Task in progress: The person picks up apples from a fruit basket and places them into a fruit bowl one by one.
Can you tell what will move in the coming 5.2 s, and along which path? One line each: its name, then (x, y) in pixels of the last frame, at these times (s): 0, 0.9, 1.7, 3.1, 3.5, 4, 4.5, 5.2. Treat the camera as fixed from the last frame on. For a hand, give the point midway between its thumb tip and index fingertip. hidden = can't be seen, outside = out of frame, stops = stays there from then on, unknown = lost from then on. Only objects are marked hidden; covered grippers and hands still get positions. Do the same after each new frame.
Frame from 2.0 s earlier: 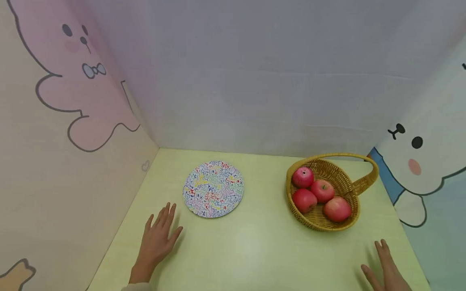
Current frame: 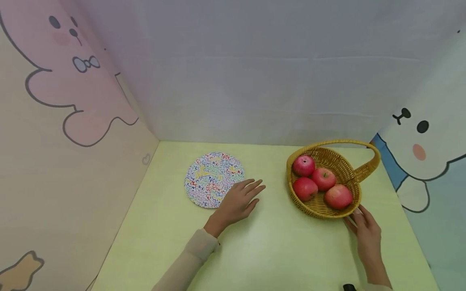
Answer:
red apple: (305, 189) (305, 189) (305, 189) (308, 191) (312, 191) (317, 192) (316, 197) (309, 200)
left hand: (260, 193) (289, 183) (310, 188) (313, 194) (317, 194) (321, 193) (318, 197) (311, 200)

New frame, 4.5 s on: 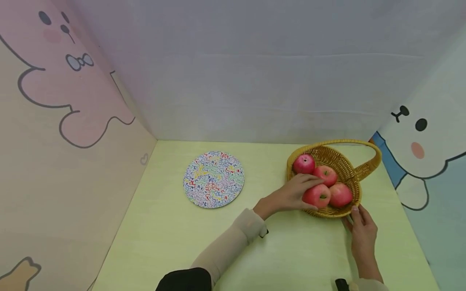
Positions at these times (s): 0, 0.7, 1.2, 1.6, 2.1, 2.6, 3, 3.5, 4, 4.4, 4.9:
red apple: (317, 196) (310, 200) (296, 202) (275, 191) (253, 180) (236, 168) (227, 161) (226, 158) (218, 158) (207, 160) (204, 162)
left hand: (319, 196) (311, 200) (297, 203) (277, 192) (255, 181) (236, 169) (227, 160) (226, 155) (217, 156) (205, 157) (201, 159)

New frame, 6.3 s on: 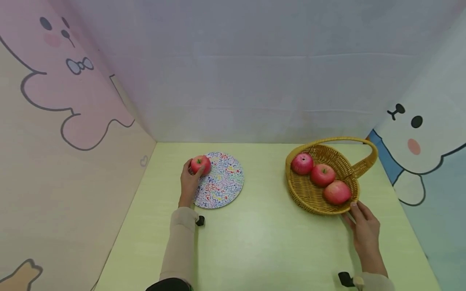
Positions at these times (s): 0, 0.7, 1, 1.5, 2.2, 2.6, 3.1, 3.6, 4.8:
left hand: (197, 162) (194, 160) (192, 159) (193, 161) (226, 166) (244, 172) (271, 181) (294, 185) (331, 192)

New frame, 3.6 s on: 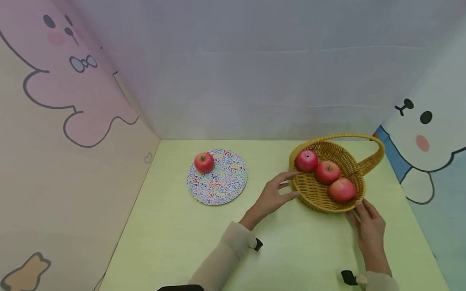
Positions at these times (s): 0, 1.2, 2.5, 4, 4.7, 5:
red apple: (342, 190) (342, 190) (344, 190) (337, 188) (329, 187) (324, 186)
left hand: (298, 183) (336, 190) (341, 186) (334, 184) (328, 186) (322, 186)

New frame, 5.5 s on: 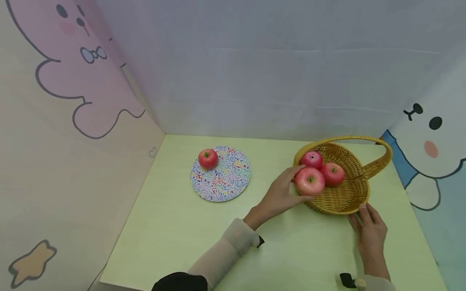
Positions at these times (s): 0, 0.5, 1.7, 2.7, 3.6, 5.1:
red apple: (309, 182) (289, 181) (252, 159) (238, 153) (234, 153) (231, 157)
left hand: (308, 183) (288, 183) (250, 160) (237, 154) (232, 153) (229, 156)

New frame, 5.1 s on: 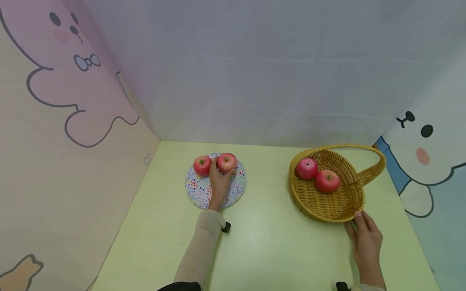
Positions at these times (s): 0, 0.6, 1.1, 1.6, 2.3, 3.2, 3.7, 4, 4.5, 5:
left hand: (225, 162) (225, 164) (225, 164) (226, 164) (226, 165) (224, 164) (232, 167) (239, 170) (253, 176) (270, 185)

